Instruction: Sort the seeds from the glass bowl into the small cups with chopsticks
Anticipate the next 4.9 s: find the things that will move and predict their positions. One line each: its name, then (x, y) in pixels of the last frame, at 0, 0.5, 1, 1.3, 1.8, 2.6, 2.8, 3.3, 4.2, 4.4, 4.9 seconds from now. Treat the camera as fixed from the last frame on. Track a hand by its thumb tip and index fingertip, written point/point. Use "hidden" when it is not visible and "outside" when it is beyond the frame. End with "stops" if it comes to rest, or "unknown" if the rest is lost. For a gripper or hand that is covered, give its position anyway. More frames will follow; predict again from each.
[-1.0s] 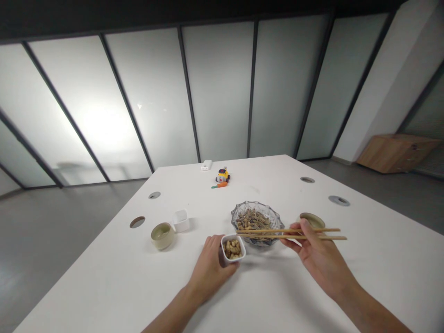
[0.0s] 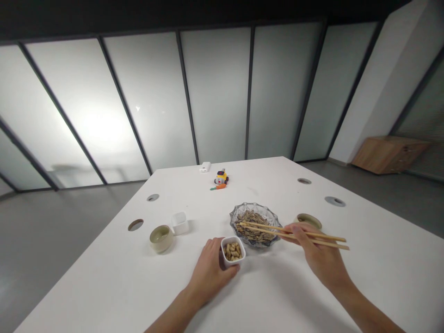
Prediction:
pair of wooden chopsticks: (296, 234) (295, 229) (302, 240) (298, 242) (289, 244) (293, 239) (291, 238) (287, 241) (289, 237) (299, 231) (306, 224)
right hand: (290, 225)/(285, 231) (303, 219)/(297, 225) (289, 235)/(285, 242) (286, 236)/(283, 244) (278, 240)/(275, 245) (285, 234)/(278, 237) (282, 235)/(278, 237) (278, 238)/(273, 242) (282, 234)/(277, 237) (299, 225)/(289, 228) (315, 216)/(303, 221)

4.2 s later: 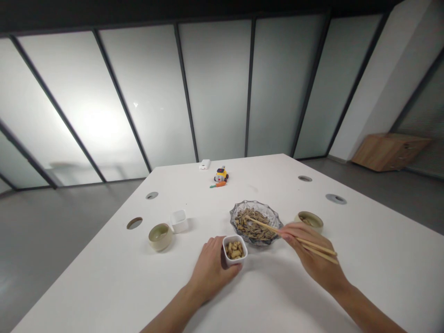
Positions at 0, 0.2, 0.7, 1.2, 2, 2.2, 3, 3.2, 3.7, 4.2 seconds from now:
pair of wooden chopsticks: (292, 237) (303, 230) (310, 223) (333, 232) (298, 233) (284, 233) (295, 226) (294, 225) (290, 232) (286, 240)
right hand: (285, 234)/(279, 236) (302, 224)/(291, 227) (319, 215)/(307, 220) (320, 225)/(311, 225) (288, 229)/(282, 235) (273, 226)/(269, 231) (297, 217)/(288, 222) (306, 215)/(298, 220) (305, 220)/(295, 227) (279, 236)/(272, 237)

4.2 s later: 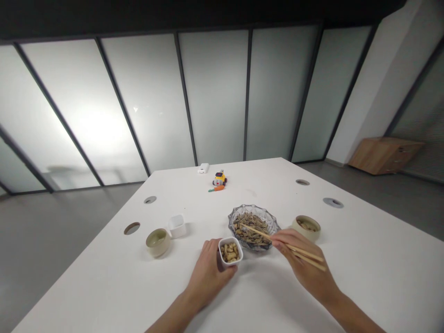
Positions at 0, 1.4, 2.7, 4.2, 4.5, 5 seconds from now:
pair of wooden chopsticks: (282, 244) (277, 245) (285, 233) (276, 245) stops
right hand: (275, 241)/(269, 241) (271, 244)/(263, 243) (288, 224)/(280, 230) (270, 244)/(263, 247) stops

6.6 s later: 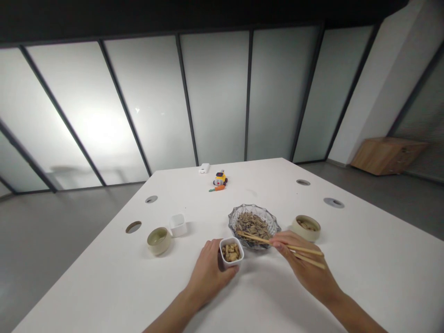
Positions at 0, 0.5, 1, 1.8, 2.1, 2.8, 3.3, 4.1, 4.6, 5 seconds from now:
pair of wooden chopsticks: (282, 247) (283, 245) (289, 228) (299, 234) (302, 241) (298, 239) (298, 230) (296, 234) (294, 232) (295, 225)
right hand: (275, 242)/(269, 245) (278, 240)/(271, 244) (306, 219)/(300, 223) (298, 223)/(289, 231) (295, 229)/(285, 239) (290, 233)/(283, 237) (290, 217)/(288, 232) (289, 226)/(285, 234) (288, 226)/(283, 231) (311, 215)/(307, 221)

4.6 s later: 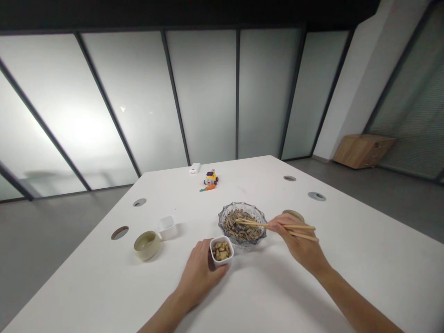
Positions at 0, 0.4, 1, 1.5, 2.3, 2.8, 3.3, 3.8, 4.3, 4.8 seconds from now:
pair of wooden chopsticks: (277, 228) (279, 221) (289, 225) (271, 222) (275, 227) (266, 231) (270, 229) (290, 231) (271, 231) (274, 224)
right hand: (272, 222)/(268, 227) (293, 210)/(290, 216) (284, 215)/(278, 223) (260, 216)/(263, 229) (273, 218)/(265, 226) (259, 231)/(253, 230) (266, 224)/(263, 229) (291, 219)/(280, 231) (268, 219)/(263, 229) (264, 221)/(262, 221)

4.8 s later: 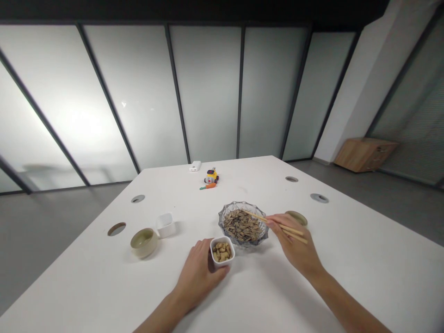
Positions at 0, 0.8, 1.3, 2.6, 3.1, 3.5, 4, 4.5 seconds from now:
pair of wooden chopsticks: (278, 225) (274, 228) (276, 227) (283, 229) (281, 226) (300, 219) (300, 227) (299, 243)
small white square cup of peanuts: (223, 252) (223, 251) (223, 251) (222, 252) (223, 252) (262, 284) (286, 256) (307, 230)
left hand: (223, 269)/(221, 252) (223, 268)/(221, 251) (223, 268)/(220, 253) (222, 268)/(221, 250) (221, 268)/(222, 247) (261, 312)/(257, 276) (302, 267)/(291, 245) (316, 234)/(311, 226)
right hand: (269, 221)/(265, 222) (266, 224)/(262, 230) (268, 222)/(265, 224) (281, 212)/(276, 212) (276, 218)/(270, 214) (301, 209)/(289, 215) (295, 224)/(283, 225) (294, 241)/(283, 240)

